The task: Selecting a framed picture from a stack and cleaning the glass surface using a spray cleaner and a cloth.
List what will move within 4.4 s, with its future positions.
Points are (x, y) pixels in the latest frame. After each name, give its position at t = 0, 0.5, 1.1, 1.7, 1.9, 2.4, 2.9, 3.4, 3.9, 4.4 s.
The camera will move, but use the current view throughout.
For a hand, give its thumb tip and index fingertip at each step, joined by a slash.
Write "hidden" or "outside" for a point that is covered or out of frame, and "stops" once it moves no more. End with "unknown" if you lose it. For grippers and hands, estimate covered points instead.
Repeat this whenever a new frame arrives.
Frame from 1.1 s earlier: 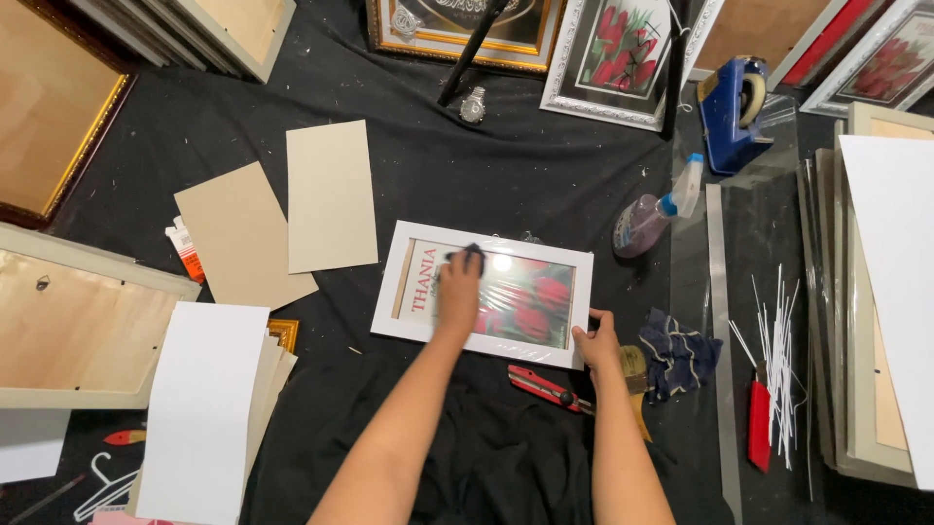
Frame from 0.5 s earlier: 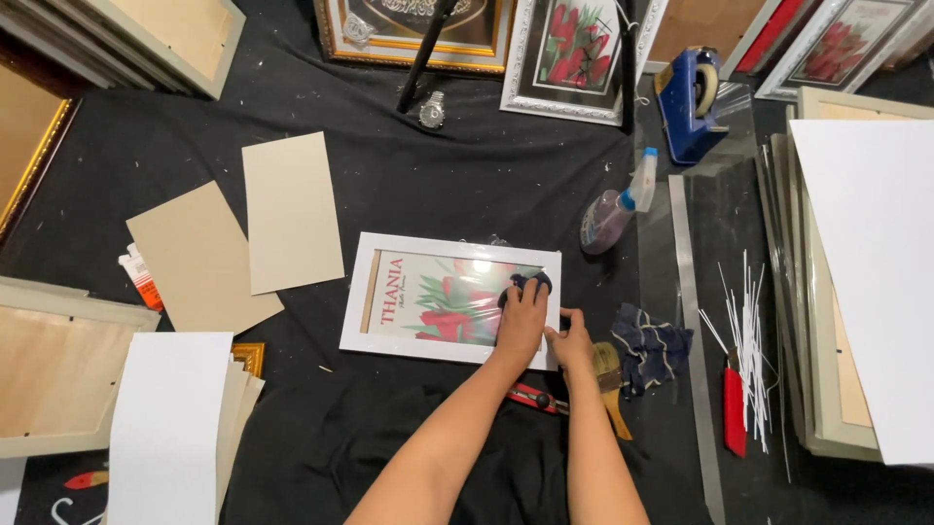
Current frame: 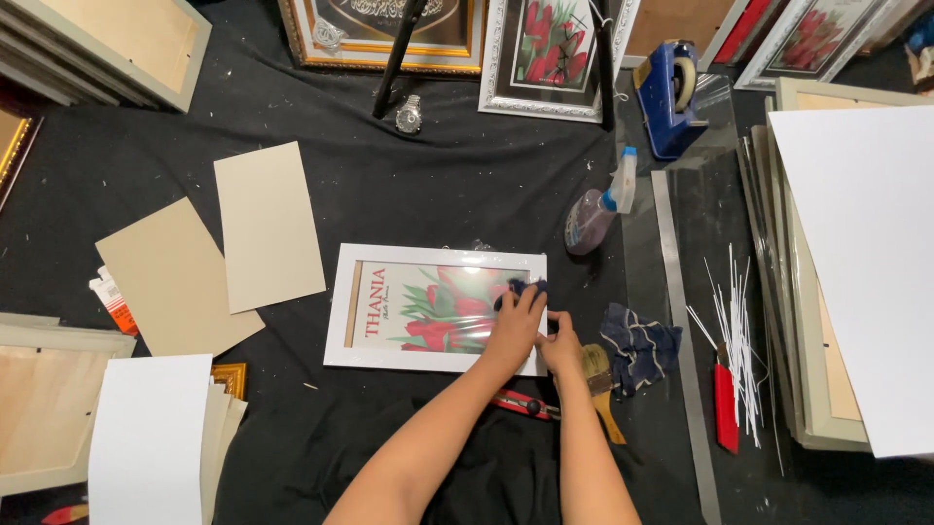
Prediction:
dark navy wiping cloth: (521, 293) (522, 277) (519, 270) (524, 348) (478, 356) (395, 354) (417, 344) (365, 338) (347, 332) (343, 306)
left hand: (533, 325)/(542, 293) (534, 295)/(547, 276) (539, 282)/(546, 262) (533, 368)/(547, 356) (486, 378)/(497, 371) (425, 362)/(427, 357) (431, 360)/(437, 357) (347, 344)/(350, 313) (301, 311)/(326, 321) (309, 309)/(343, 310)
right hand: (535, 332)/(548, 317) (548, 331)/(547, 317) (579, 310)/(561, 319) (569, 312)/(557, 318) (542, 327)/(549, 318) (541, 332)/(550, 320) (540, 333)/(549, 320) (533, 332)/(541, 316) (356, 351)/(332, 343) (340, 323)/(339, 299)

